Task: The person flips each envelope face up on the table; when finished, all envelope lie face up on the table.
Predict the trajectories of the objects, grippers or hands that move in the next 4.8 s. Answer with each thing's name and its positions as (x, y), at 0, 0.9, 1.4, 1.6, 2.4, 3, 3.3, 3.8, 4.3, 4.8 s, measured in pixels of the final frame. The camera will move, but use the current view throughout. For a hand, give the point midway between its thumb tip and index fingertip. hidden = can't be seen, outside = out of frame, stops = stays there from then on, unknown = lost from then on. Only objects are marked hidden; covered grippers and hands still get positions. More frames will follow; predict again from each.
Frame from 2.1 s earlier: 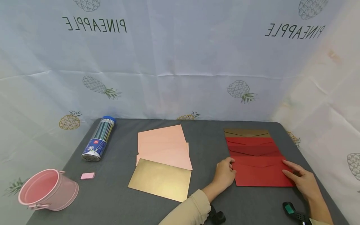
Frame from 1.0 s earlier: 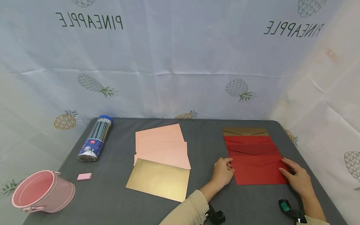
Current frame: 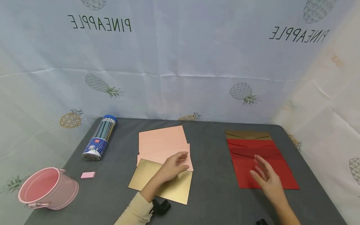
gold envelope: (161, 180) (161, 180) (160, 181) (164, 176) (176, 157) (177, 156) (184, 144) (189, 129) (195, 132) (199, 139)
left hand: (188, 160) (137, 164) (136, 164) (136, 162) (148, 151) (149, 150) (153, 141) (196, 143) (184, 140) (176, 137)
right hand: (255, 165) (191, 190) (191, 186) (194, 180) (202, 156) (203, 156) (211, 147) (200, 145) (190, 152) (224, 134)

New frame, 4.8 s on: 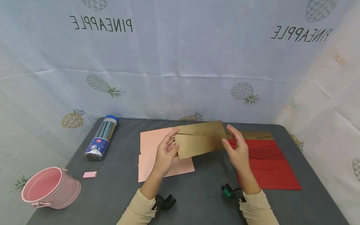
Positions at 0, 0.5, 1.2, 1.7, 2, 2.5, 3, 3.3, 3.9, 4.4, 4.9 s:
gold envelope: (200, 139) (208, 144) (221, 148) (216, 146) (213, 142) (208, 139) (208, 139) (209, 139) (213, 139) stops
left hand: (178, 137) (176, 140) (196, 139) (190, 139) (185, 136) (182, 135) (181, 135) (182, 135) (173, 137) (137, 163) (129, 179)
right hand: (226, 135) (228, 140) (244, 144) (236, 141) (229, 137) (225, 134) (225, 134) (224, 135) (219, 137) (197, 153) (189, 157)

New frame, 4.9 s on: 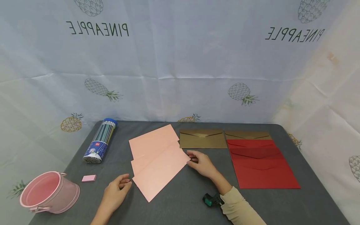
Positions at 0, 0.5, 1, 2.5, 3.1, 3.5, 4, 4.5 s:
pink envelope: (161, 171) (160, 170) (159, 169) (179, 135) (188, 127) (194, 140) (194, 143) (203, 153)
left hand: (128, 181) (130, 180) (128, 177) (161, 144) (180, 138) (169, 137) (170, 140) (178, 150)
right hand: (187, 158) (186, 159) (186, 159) (201, 139) (182, 151) (205, 137) (220, 138) (226, 149)

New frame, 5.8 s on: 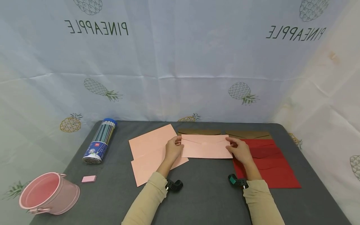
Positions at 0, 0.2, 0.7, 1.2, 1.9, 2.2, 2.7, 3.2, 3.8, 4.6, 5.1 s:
pink envelope: (158, 163) (158, 163) (158, 163) (158, 163) (158, 163) (158, 163) (158, 163) (158, 163) (157, 163) (153, 165) (151, 163)
left hand: (182, 141) (183, 142) (179, 142) (179, 144) (180, 143) (171, 143) (139, 151) (128, 158) (126, 161) (123, 162) (119, 160)
right hand: (228, 143) (229, 143) (225, 144) (223, 143) (223, 144) (214, 144) (191, 161) (188, 164) (185, 165) (181, 164) (178, 162)

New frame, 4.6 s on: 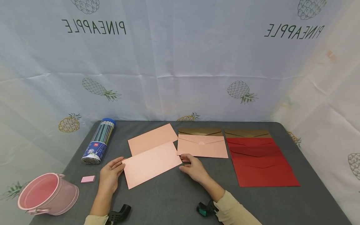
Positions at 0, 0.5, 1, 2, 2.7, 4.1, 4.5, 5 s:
pink envelope: (152, 164) (148, 163) (150, 163) (156, 160) (174, 142) (197, 149) (198, 155) (202, 154)
left hand: (122, 161) (118, 160) (117, 160) (127, 160) (138, 144) (169, 144) (172, 151) (177, 149)
right hand: (180, 163) (177, 161) (177, 160) (182, 156) (195, 143) (225, 143) (223, 149) (225, 151)

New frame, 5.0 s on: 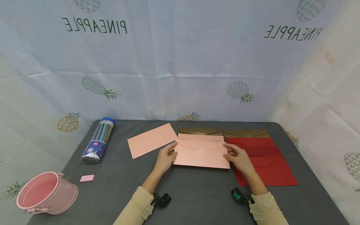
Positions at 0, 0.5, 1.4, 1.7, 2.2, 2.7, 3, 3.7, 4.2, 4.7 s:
left hand: (176, 149) (179, 147) (178, 153) (178, 155) (178, 155) (178, 156) (178, 155) (143, 143) (126, 145) (128, 146)
right hand: (224, 151) (226, 148) (224, 152) (225, 152) (225, 153) (224, 155) (225, 154) (201, 143) (180, 137) (173, 134)

